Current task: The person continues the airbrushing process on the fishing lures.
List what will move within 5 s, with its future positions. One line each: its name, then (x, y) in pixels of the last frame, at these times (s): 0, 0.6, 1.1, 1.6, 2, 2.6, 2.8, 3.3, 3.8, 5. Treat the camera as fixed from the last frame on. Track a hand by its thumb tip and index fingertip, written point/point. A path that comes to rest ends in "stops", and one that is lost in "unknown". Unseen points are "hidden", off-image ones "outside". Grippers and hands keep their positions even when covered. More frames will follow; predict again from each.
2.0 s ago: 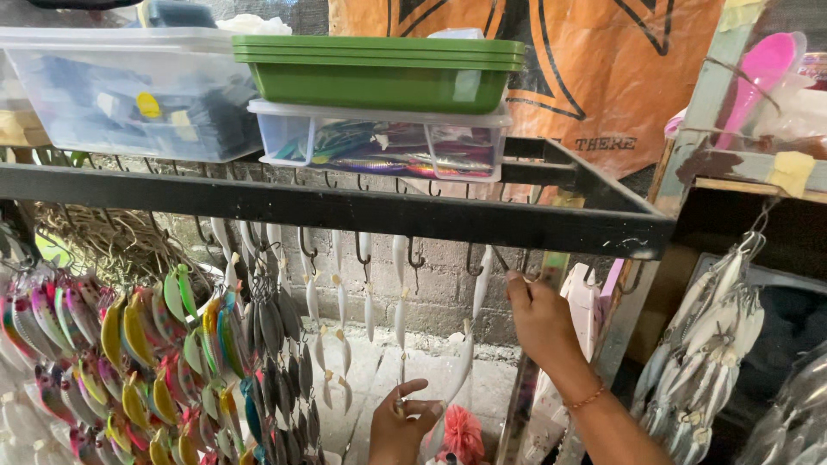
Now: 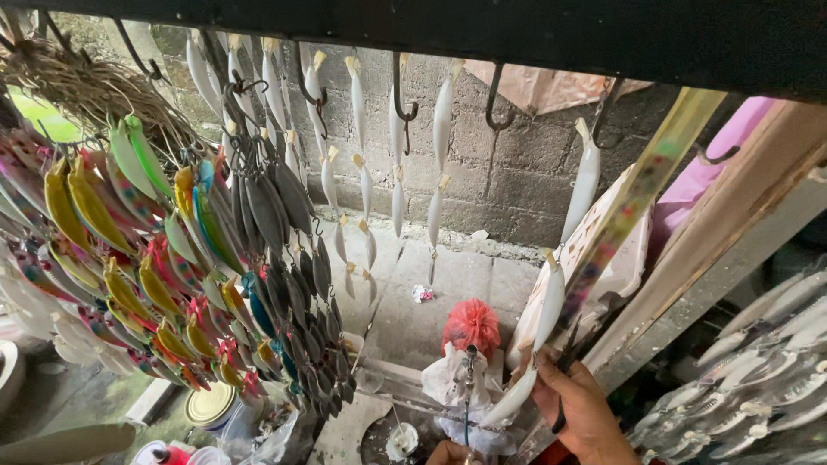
silver airbrush: (566, 358) hidden hidden (564, 404) (568, 424) (551, 415) (539, 417) (538, 428) (540, 443) (541, 446)
chain of white lure blanks: hidden hidden (514, 287) (520, 264) (530, 252) stops
small clear plastic cup: hidden hidden hidden hidden outside (384, 449) (415, 438) (511, 418) (530, 417) (532, 418)

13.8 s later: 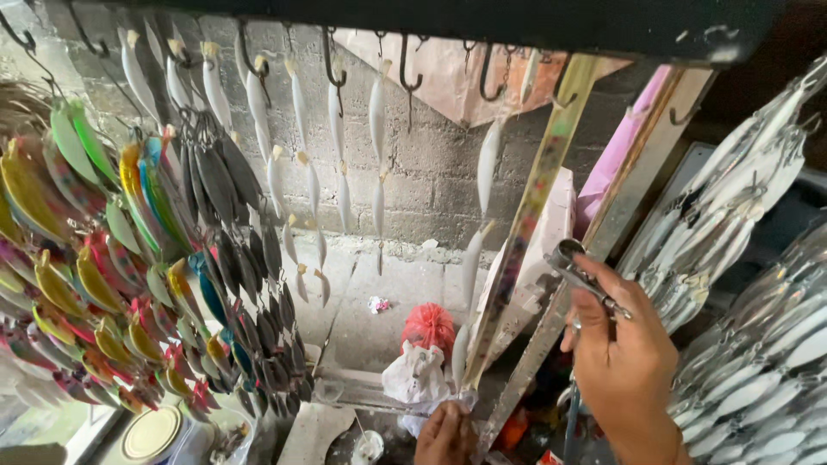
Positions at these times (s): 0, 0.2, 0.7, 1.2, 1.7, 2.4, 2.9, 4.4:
silver airbrush: (584, 279) (575, 283) (537, 356) (552, 295) (554, 286) (558, 283) (543, 354) (546, 370)
left hand: (456, 412)/(470, 419) (466, 416)/(479, 419) (472, 419)/(486, 419) (473, 420)/(485, 418) (468, 417)/(488, 425) (470, 418)/(488, 426) (472, 421)/(487, 418) (468, 415)/(486, 422)
right hand: (584, 307)/(582, 270) (575, 311)/(580, 270) (535, 380)/(536, 349) (546, 323)/(558, 305) (552, 315)/(560, 296) (558, 305)/(564, 291) (536, 367)/(541, 346) (548, 394)/(554, 353)

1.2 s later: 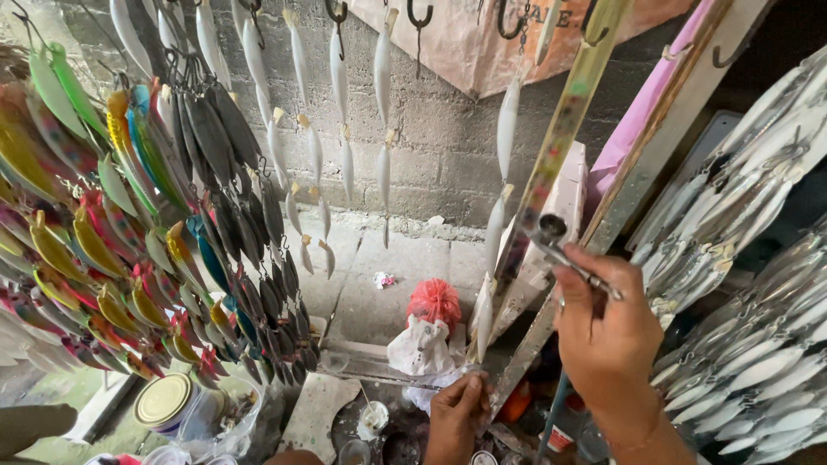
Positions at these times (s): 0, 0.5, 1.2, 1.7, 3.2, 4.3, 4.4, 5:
silver airbrush: (569, 257) (571, 247) (575, 245) (555, 319) (558, 336) (549, 238) (531, 271) (531, 340)
left hand: (479, 387)/(491, 385) (474, 384)/(494, 392) (476, 385)/(494, 392) (478, 387)/(492, 386) (474, 382)/(492, 389) (461, 362)/(472, 369) (461, 361)/(472, 370) (467, 364)/(468, 385)
right hand: (561, 286)/(574, 267) (568, 276)/(576, 257) (574, 266)/(581, 253) (547, 331)/(553, 311) (559, 359)/(566, 318) (544, 259)/(555, 244) (527, 291)/(539, 281) (528, 363)/(532, 346)

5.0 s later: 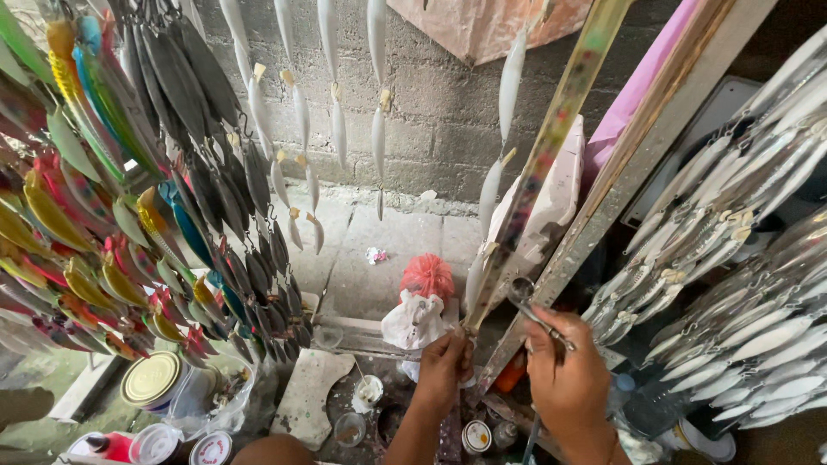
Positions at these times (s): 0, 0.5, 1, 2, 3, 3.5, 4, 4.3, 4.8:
silver airbrush: (536, 314) (515, 349) (527, 329) (519, 348) (548, 305) (517, 344) (517, 348) (543, 311) (570, 329)
left hand: (466, 338)/(466, 360) (464, 337)/(471, 359) (461, 336)/(475, 345) (461, 335)/(474, 351) (464, 338)/(470, 359) (464, 336)/(478, 345) (463, 338)/(478, 344) (464, 342)/(478, 344) (469, 360)/(490, 366)
right hand: (533, 338)/(537, 320) (518, 370)/(517, 347) (521, 353)/(532, 334) (520, 368)/(520, 347) (543, 332)/(548, 313) (519, 369)/(522, 347) (518, 372)/(519, 350) (536, 339)/(546, 319) (564, 343)/(550, 337)

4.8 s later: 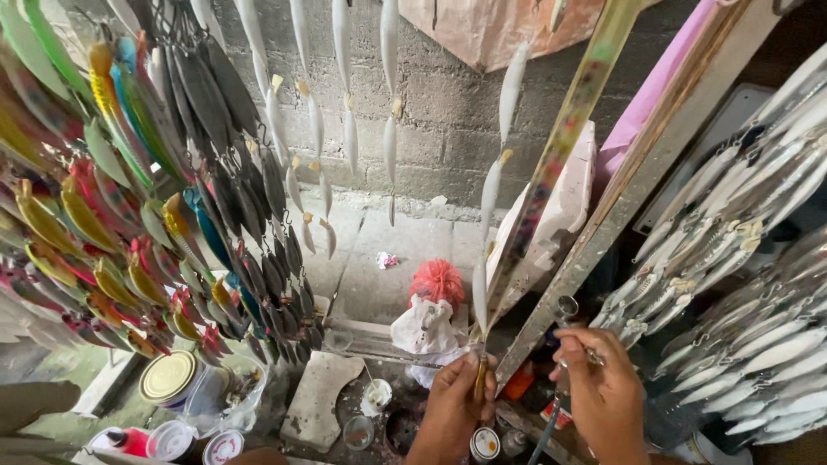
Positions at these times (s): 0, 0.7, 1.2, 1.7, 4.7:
silver airbrush: (578, 335) (553, 378) (563, 362) (545, 397) (602, 116)
chain of white lure blanks: (491, 195) (497, 205) (504, 209) (503, 210) hidden
left hand: (478, 364)/(498, 370) (476, 380)/(489, 383) (480, 384)/(495, 389) (480, 381)/(488, 385) unknown
right hand: (571, 348)/(558, 342) (550, 400)/(555, 362) (563, 390)/(567, 361) (550, 421)/(554, 397) (588, 135)/(605, 122)

